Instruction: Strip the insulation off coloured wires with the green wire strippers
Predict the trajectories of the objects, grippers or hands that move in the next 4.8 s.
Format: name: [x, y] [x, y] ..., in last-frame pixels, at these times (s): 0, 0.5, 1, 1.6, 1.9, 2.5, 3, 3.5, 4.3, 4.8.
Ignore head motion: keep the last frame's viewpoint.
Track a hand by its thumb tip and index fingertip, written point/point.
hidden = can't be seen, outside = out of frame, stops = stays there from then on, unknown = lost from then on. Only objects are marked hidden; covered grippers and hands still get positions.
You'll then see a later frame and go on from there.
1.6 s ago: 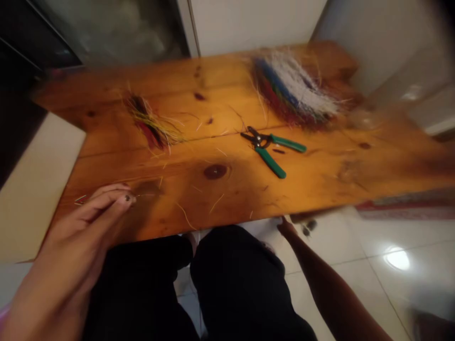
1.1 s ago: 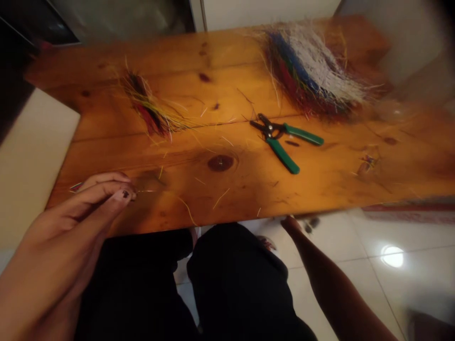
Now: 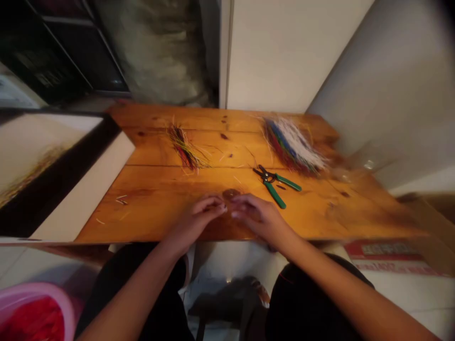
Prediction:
thin yellow wire: [228, 208] [244, 211] [255, 217] [253, 213] [249, 213] [246, 211] [242, 205] [238, 201] [246, 196] [225, 209]
left hand: [226, 205]/[226, 210] [239, 208]/[240, 211] [250, 220]/[249, 213] [246, 214]/[249, 208] [241, 212]/[246, 210] [241, 213]/[245, 210] [238, 208]/[240, 207] [228, 197]/[228, 200] [239, 196]/[243, 190] [227, 192]/[231, 192]
right hand: [232, 213]/[231, 201] [246, 213]/[245, 216] [256, 217]/[258, 221] [256, 218]/[259, 225] [253, 216]/[254, 223] [248, 211]/[248, 217] [244, 204]/[245, 209] [245, 201]/[246, 205] [253, 196]/[254, 200] [226, 206]/[227, 211]

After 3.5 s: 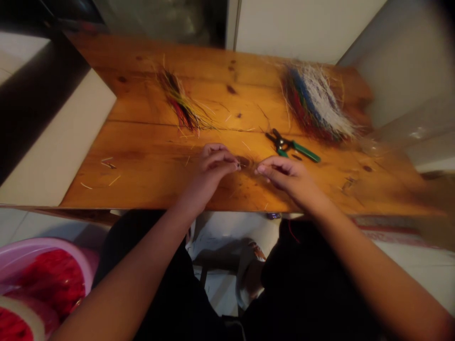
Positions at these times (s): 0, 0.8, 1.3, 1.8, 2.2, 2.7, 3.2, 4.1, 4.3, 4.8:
thin yellow wire: [248, 169] [260, 163] [233, 177] [228, 189] [228, 210] [219, 210] [214, 211] [229, 205] stops
left hand: [236, 163]/[236, 167] [252, 162]/[257, 155] [237, 156]/[240, 157] [227, 149]/[231, 150] [228, 148]/[231, 149] [224, 144]/[228, 146] [221, 143]/[226, 146] [218, 140]/[221, 147] [218, 140]/[222, 147] [224, 144]/[228, 150]
right hand: [258, 169]/[257, 174] [271, 163]/[269, 168] [235, 174]/[234, 180] [224, 193]/[230, 200] [226, 215]/[233, 224] [213, 255]/[221, 262] [205, 275]/[215, 281] outside/[203, 333] outside/[203, 335] outside/[202, 336]

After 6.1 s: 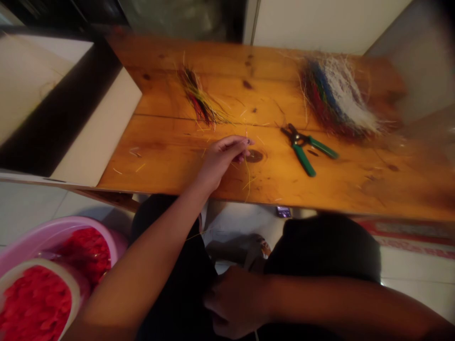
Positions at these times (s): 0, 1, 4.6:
thin yellow wire: [248, 191] [248, 192] [252, 173]
left hand: [248, 142]/[252, 145] [248, 143]/[253, 145] [254, 156]/[257, 163]

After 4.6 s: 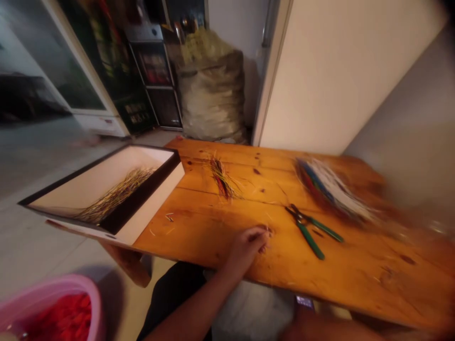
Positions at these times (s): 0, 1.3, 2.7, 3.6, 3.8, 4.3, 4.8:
thin yellow wire: [269, 248] [252, 227] [250, 219] [249, 219] [247, 215] [247, 216] [232, 230]
left hand: [269, 232]/[272, 239] [249, 223]/[252, 223] [245, 213]/[246, 216] [245, 214]/[246, 218] [239, 210]/[240, 214] [246, 214]/[249, 215] [231, 224]/[235, 222]

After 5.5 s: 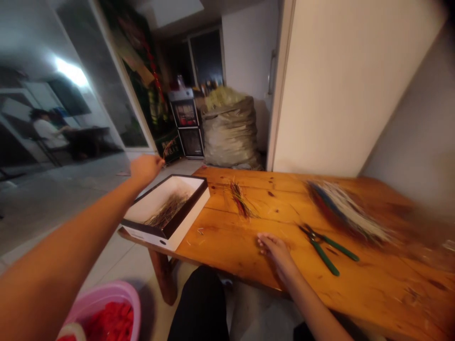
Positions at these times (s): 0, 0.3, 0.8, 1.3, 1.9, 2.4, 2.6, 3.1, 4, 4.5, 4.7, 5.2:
thin yellow wire: hidden hidden hidden hidden [258, 215] [259, 214] [261, 217] [260, 217] [261, 218] [261, 219] [261, 219] [271, 233]
left hand: [165, 160]/[158, 164] [185, 181]/[178, 172] [231, 206]/[228, 204] [266, 256]/[263, 267] [256, 217]/[258, 216] [258, 215]/[257, 212] [259, 216]/[259, 215] [259, 217]/[259, 216] [259, 217]/[261, 217] [258, 218]/[260, 218] [259, 218]/[261, 218] [269, 228]/[270, 230]
right hand: [259, 236]/[259, 238] [260, 233]/[261, 238] [267, 226]/[267, 230] [264, 223]/[257, 226] [274, 221]/[271, 224] [280, 219]/[281, 222] [279, 220]/[280, 222] [280, 224]/[282, 227] [282, 226]/[284, 227] [283, 233]/[285, 237] [284, 233]/[285, 237] [285, 238]/[288, 242]

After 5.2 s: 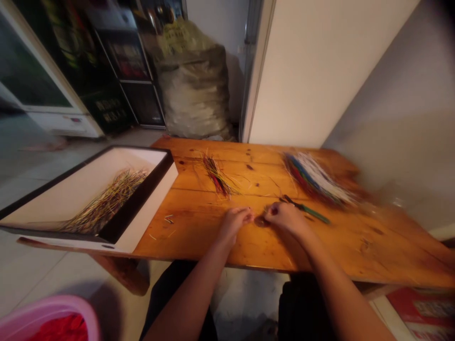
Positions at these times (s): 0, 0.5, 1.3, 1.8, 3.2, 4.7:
green wire strippers: [298, 208] [298, 208] [298, 208] [298, 208] [264, 213] [264, 217]
thin yellow wire: [256, 214] [258, 210] [258, 213] hidden [245, 199] [247, 198]
left hand: [254, 208]/[254, 211] [256, 206]/[257, 208] [257, 215]/[257, 221] unknown
right hand: [269, 216]/[270, 219] [286, 244]/[286, 246] [260, 194]/[258, 201] [266, 203]/[271, 199] [260, 217]/[255, 218] [256, 218]/[264, 232]

